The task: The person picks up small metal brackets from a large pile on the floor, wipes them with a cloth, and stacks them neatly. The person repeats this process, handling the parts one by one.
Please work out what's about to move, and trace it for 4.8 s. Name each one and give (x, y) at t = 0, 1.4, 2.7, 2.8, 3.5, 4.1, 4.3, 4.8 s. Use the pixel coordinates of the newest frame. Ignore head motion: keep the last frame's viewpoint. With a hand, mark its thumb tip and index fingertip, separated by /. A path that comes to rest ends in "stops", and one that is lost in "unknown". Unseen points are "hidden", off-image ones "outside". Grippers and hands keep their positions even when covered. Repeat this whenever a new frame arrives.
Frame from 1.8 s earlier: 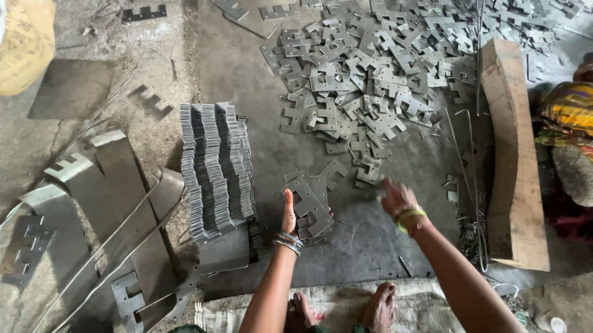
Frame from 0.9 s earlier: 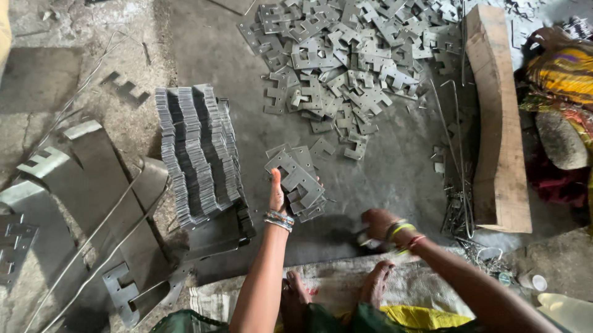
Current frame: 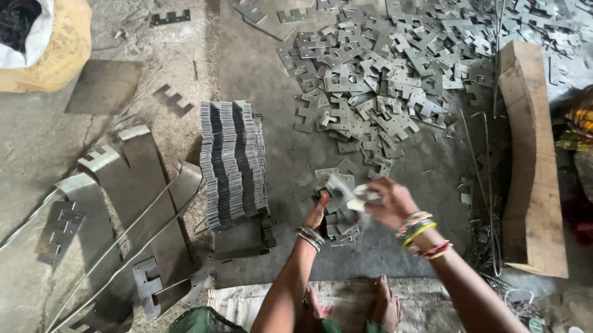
bunch of E-shaped metal plates: (339, 208) (339, 211) (258, 212) (261, 212) (256, 214) (251, 212) (254, 211) hidden
left hand: (326, 191)/(345, 195) (307, 180)/(323, 173) (243, 230)/(217, 197) (243, 229)/(223, 199) (230, 234)/(225, 188) (230, 229)/(215, 192) (246, 225)/(237, 203) (229, 227)/(201, 189)
right hand: (370, 204)/(369, 190) (354, 227)/(361, 192) (273, 226)/(287, 180) (275, 226)/(290, 180) (267, 226)/(275, 192) (265, 236)/(260, 197) (265, 211)/(288, 180) (381, 182)/(386, 183)

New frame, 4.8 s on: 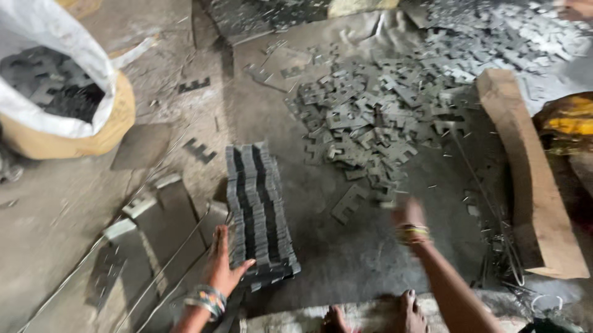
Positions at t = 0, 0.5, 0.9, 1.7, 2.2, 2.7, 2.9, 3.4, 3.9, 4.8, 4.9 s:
long bent wire hook: (485, 196) (485, 179) (434, 148) (413, 178) (400, 190) (452, 164) (440, 177) (434, 189) (423, 211) (458, 204) (458, 204)
left hand: (252, 262)/(224, 227) (294, 295)/(300, 257) (293, 287)/(294, 260) (300, 282)/(297, 257) (299, 282)/(295, 257) (293, 282)/(292, 255) (291, 281)/(289, 256) (292, 280)/(290, 255) (294, 281)/(291, 255) (359, 257)/(353, 246) (359, 246)/(357, 242)
right hand: (394, 206)/(399, 208) (492, 222)/(503, 226) (424, 176)/(434, 163) (432, 204)/(431, 187) (422, 204)/(427, 206) (460, 189)/(460, 189) (446, 202)/(445, 195) (454, 213)/(450, 198) (440, 230)/(430, 215) (386, 211)/(396, 201) (378, 209)/(394, 202)

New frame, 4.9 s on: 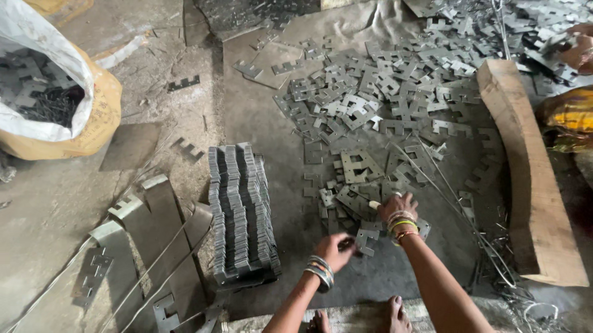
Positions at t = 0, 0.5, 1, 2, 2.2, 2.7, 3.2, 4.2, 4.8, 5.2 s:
bunch of E-shaped metal plates: hidden (342, 237) (323, 230) (330, 242) (330, 240) (335, 241) (338, 236) stops
left hand: (353, 245)/(351, 241) (343, 221)/(348, 229) (311, 213)/(330, 217) (324, 217)/(338, 223) (325, 218)/(329, 217) (327, 223)/(338, 233) (311, 218)/(335, 219) (319, 216)/(347, 221) (306, 216)/(331, 211) (323, 219)/(348, 222)
right hand: (374, 207)/(391, 200) (389, 210)/(397, 197) (362, 218)/(384, 202) (370, 209)/(371, 188) (377, 214)/(374, 201) (362, 215)/(362, 197) (373, 213)/(370, 195) (401, 221)/(413, 218) (391, 219)/(383, 211) (395, 214)/(383, 208)

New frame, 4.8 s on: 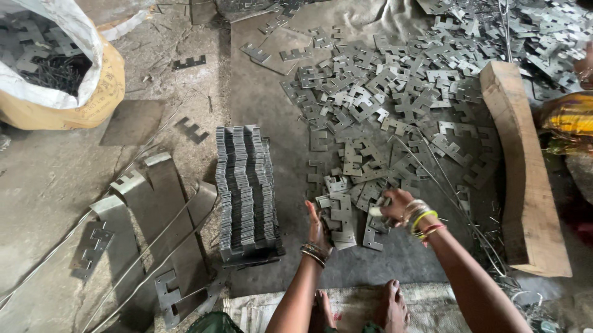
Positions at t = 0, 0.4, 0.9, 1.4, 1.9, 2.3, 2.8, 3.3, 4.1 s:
bunch of E-shaped metal plates: (339, 222) (339, 222) (343, 233) (339, 236) (328, 239) (336, 232) (336, 239) (336, 237) (339, 235)
left hand: (304, 204)/(328, 201) (322, 207)/(346, 211) (318, 205)/(322, 200) (310, 206)/(312, 210) (298, 212)/(334, 218) (309, 203)/(330, 205) (330, 209)/(334, 214) (310, 205)/(344, 220) (317, 209)/(345, 218)
right hand: (387, 211)/(379, 203) (390, 207)/(378, 201) (382, 217)/(373, 209) (393, 217)/(385, 201) (368, 182)/(361, 166) (380, 205)/(376, 198) (372, 192)/(378, 177) (385, 232)/(371, 222) (392, 240)/(407, 216)

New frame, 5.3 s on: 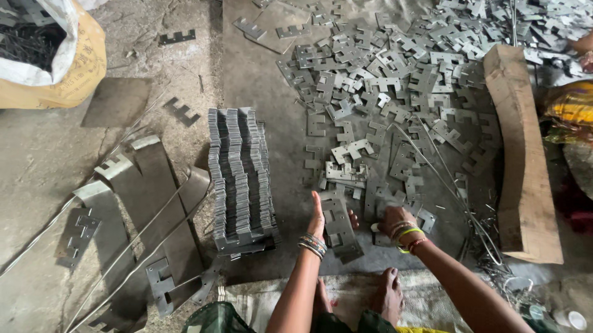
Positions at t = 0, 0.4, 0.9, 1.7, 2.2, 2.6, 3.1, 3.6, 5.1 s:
bunch of E-shaped metal plates: (338, 224) (336, 221) (341, 222) (330, 220) (320, 216) (321, 214) (326, 218) (323, 214) (320, 216)
left hand: (309, 192)/(347, 208) (313, 191)/(341, 197) (309, 190)/(339, 193) (296, 194)/(328, 194) (291, 195)/(305, 190) (294, 196)/(319, 195) (302, 196)/(326, 198) (300, 190)/(323, 192) (290, 196)/(323, 199)
right hand: (377, 226)/(389, 221) (391, 202)/(396, 197) (356, 211)/(352, 200) (375, 201)/(378, 195) (357, 185)/(346, 169) (357, 204)/(349, 188) (359, 211)/(359, 197) (354, 204)/(347, 184) (353, 199)/(368, 180)

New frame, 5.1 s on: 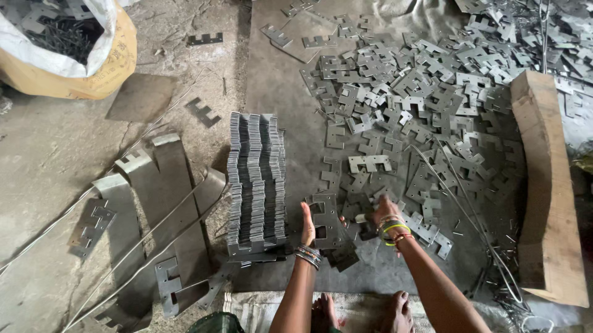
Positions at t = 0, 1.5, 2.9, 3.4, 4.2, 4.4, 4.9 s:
bunch of E-shaped metal plates: (329, 228) (333, 230) (337, 235) (335, 227) (328, 228) (329, 227) (343, 227)
left hand: (300, 204)/(333, 210) (309, 205)/(339, 211) (332, 211)/(339, 212) (342, 218)/(341, 215) (317, 196)/(308, 213) (307, 196)/(313, 210) (315, 195)/(323, 188)
right hand: (362, 213)/(380, 195) (369, 223)/(357, 203) (416, 197)/(411, 190) (356, 221)/(368, 188) (340, 230)/(345, 210) (342, 236)/(350, 214) (348, 244)/(360, 213)

